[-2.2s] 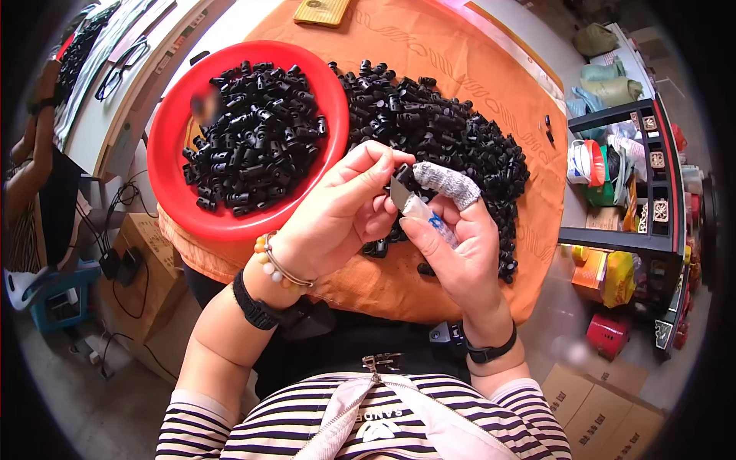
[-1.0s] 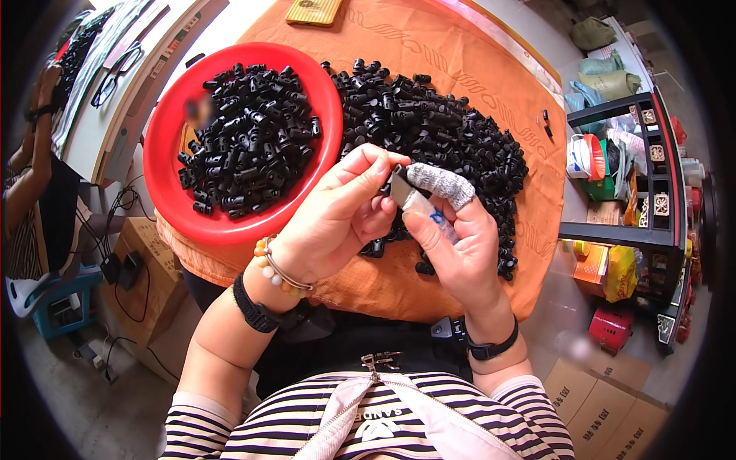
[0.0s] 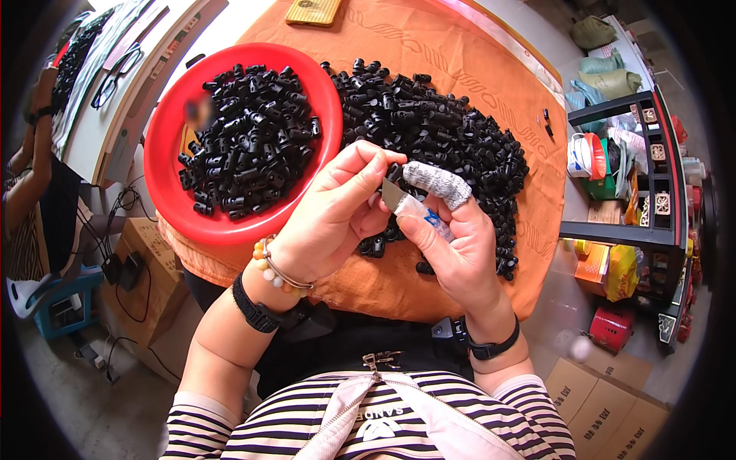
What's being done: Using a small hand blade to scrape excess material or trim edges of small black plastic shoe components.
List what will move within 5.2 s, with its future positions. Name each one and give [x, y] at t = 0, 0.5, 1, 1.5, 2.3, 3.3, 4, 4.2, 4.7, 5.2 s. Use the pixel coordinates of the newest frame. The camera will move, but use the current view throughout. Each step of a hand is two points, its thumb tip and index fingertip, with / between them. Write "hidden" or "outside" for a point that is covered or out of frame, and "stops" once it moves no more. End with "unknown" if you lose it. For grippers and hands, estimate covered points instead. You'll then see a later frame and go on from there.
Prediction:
small hand blade with taped handle: [412, 208] [414, 208] [414, 209] [431, 196] [420, 185] [408, 202] [424, 168] [428, 160] [431, 195] [419, 224]
small black plastic component: [393, 172] [395, 171] [394, 174] [394, 181] [390, 178] [395, 173] [396, 186] [398, 189] [318, 118] hidden
left hand: [381, 158]/[399, 161] [378, 158]/[401, 160] [381, 159]/[399, 161] [383, 165]/[405, 167] [381, 160]/[396, 160] [383, 163]/[390, 161] [388, 167]/[397, 175] [389, 169]/[399, 178] [303, 115]/[312, 102] [259, 104]/[258, 75]
right hand: [407, 219]/[414, 174] [406, 220]/[410, 183] [408, 220]/[415, 175] [430, 203]/[426, 166] [422, 194]/[426, 149] [403, 208]/[411, 170] [411, 182]/[425, 138] [414, 174]/[425, 133] [411, 211]/[439, 157] [417, 240]/[422, 184]

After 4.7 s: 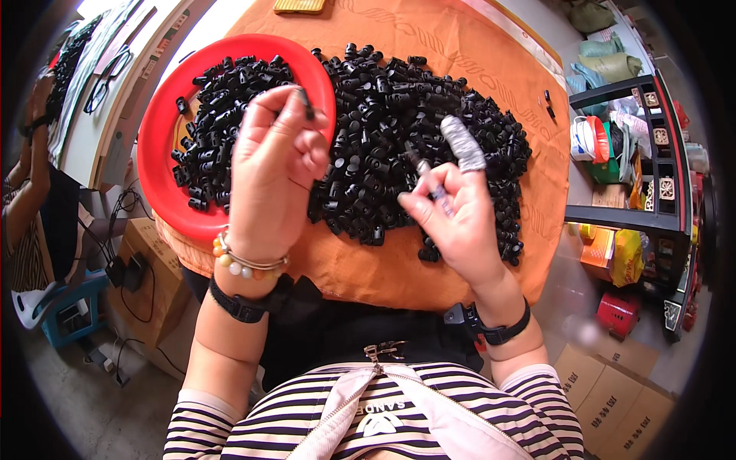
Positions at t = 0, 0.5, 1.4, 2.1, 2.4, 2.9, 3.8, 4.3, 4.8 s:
small hand blade with taped handle: [430, 179] [419, 211] [441, 174] [406, 190] stops
small black plastic component: hidden hidden [400, 175] [388, 154] [390, 155] [388, 156] stops
left hand: [291, 103]/[301, 89] [245, 94]/[245, 65] [391, 159]/[422, 155] [371, 141]/[387, 137] [370, 141]/[384, 145] [370, 142]/[380, 148] stops
right hand: [410, 197]/[437, 139] [418, 227]/[420, 169] [402, 206]/[433, 129] [401, 206]/[408, 159] [399, 203]/[411, 157] [395, 206]/[407, 161] [393, 206]/[401, 161] [399, 209]/[402, 163] [399, 208]/[401, 164]

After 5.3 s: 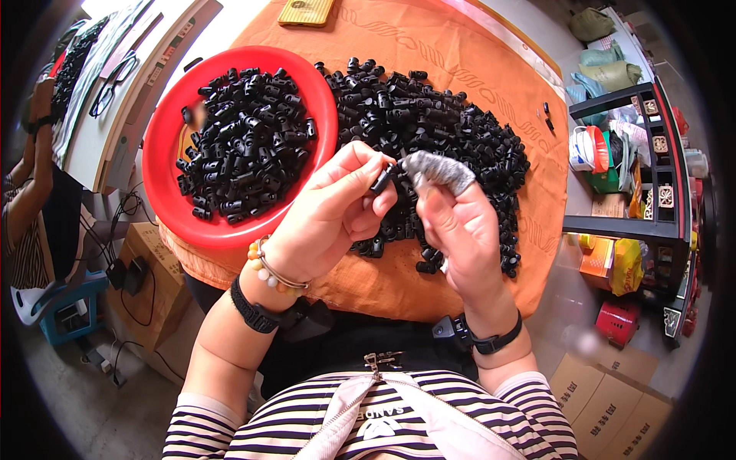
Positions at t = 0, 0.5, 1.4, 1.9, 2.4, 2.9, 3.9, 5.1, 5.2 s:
small hand blade with taped handle: [423, 187] [418, 158] [398, 222] [443, 192] [425, 193] [401, 203] stops
small black plastic component: hidden hidden hidden [412, 195] [377, 172] [386, 168] stops
left hand: [372, 162]/[383, 164] [382, 166]/[393, 178] [218, 101]/[243, 64] [391, 176]/[404, 166] [365, 159]/[391, 159] [366, 161]/[381, 158] [367, 159]/[380, 160] stops
right hand: [429, 197]/[417, 163] [404, 175]/[414, 129] [393, 235]/[398, 186] [409, 215]/[447, 141] [422, 217]/[433, 158] [392, 224]/[409, 161] [389, 225]/[407, 167] [391, 219]/[401, 165] [392, 216]/[402, 163]

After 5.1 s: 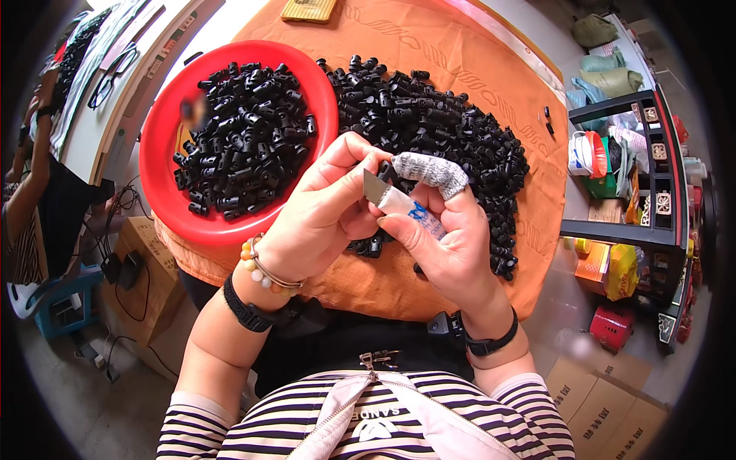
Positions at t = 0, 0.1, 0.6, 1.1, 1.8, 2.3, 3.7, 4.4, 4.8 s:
small hand blade with taped handle: [398, 204] [400, 204] [412, 195] [421, 169] [421, 162] [428, 161] [404, 225] [446, 177] [452, 169]
small black plastic component: [385, 171] [387, 172] [380, 185] [390, 183] [395, 186] [411, 179] hidden hidden hidden
left hand: [367, 156]/[375, 158] [368, 157]/[376, 160] [372, 160]/[381, 165] [378, 163]/[393, 169] [383, 166]/[400, 174] [405, 186]/[417, 168] [235, 98]/[248, 72] [370, 150]/[378, 141] [397, 176]/[413, 172]
right hand: [391, 218]/[403, 164] [393, 216]/[404, 163] [404, 210]/[410, 169] [407, 191]/[424, 132] [417, 178]/[421, 139] [426, 171]/[419, 135] [393, 251]/[401, 183] [427, 187]/[444, 139] [433, 174]/[424, 163]

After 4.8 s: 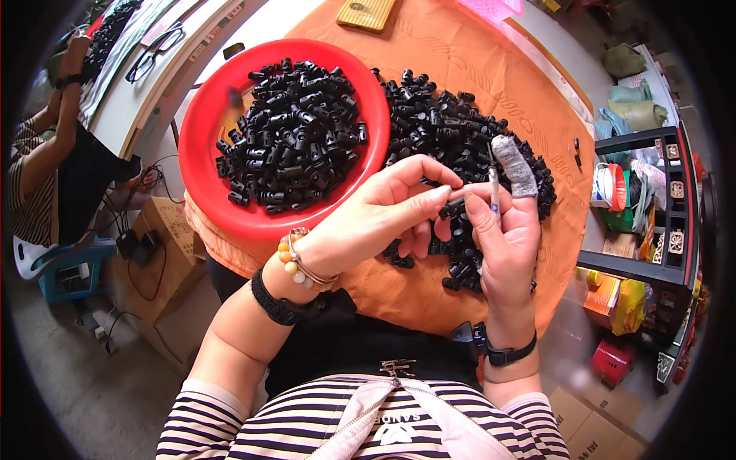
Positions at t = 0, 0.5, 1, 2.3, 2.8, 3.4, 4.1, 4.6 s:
small hand blade with taped handle: [495, 191] [481, 192] [446, 202] [474, 181] [462, 185] [447, 206] [457, 203] [471, 162]
small black plastic component: [452, 207] [434, 178] [439, 172] [435, 188] [431, 177] [435, 177] [428, 182] [435, 190]
left hand: [445, 192]/[456, 189] [423, 176]/[446, 158] [423, 174]/[443, 156] [420, 181]/[447, 170] [414, 177]/[438, 159] [413, 173]/[438, 160] [416, 180]/[442, 163] [420, 187]/[446, 175]
right hand: [477, 194]/[469, 182] [490, 197]/[475, 166] [450, 217]/[456, 174] [473, 196]/[475, 154] [466, 195]/[457, 158] [440, 218]/[449, 174] [455, 212]/[458, 174] [459, 167]/[473, 133]

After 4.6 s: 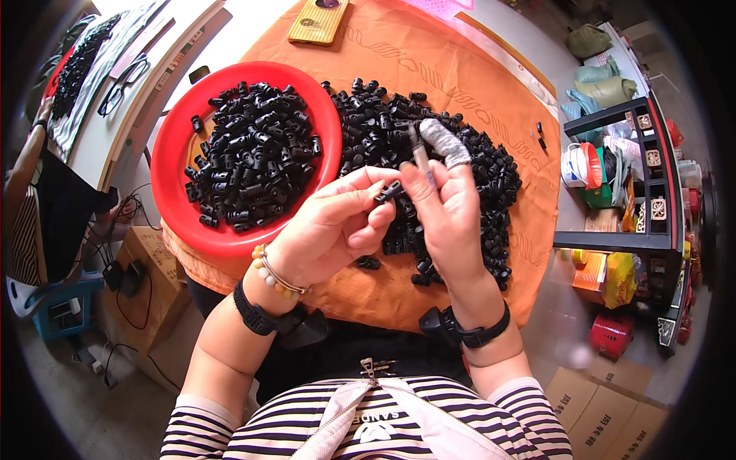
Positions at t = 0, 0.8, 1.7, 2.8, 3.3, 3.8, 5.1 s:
small hand blade with taped handle: [422, 160] [375, 254] [437, 196] [425, 188] [401, 213] stops
small black plastic component: hidden hidden [405, 208] [389, 185] [392, 184] [384, 180] [383, 184]
left hand: [373, 191]/[399, 176] [243, 117]/[284, 99] [391, 202]/[396, 198] [380, 175]/[399, 168] [373, 185]/[388, 173] [366, 177]/[381, 170] [369, 180]/[377, 173]
right hand: [409, 167]/[423, 132] [380, 266]/[376, 217] [417, 218]/[443, 151] [431, 202]/[435, 157] [395, 231]/[408, 174] [390, 225]/[398, 174] [392, 225]/[398, 177]

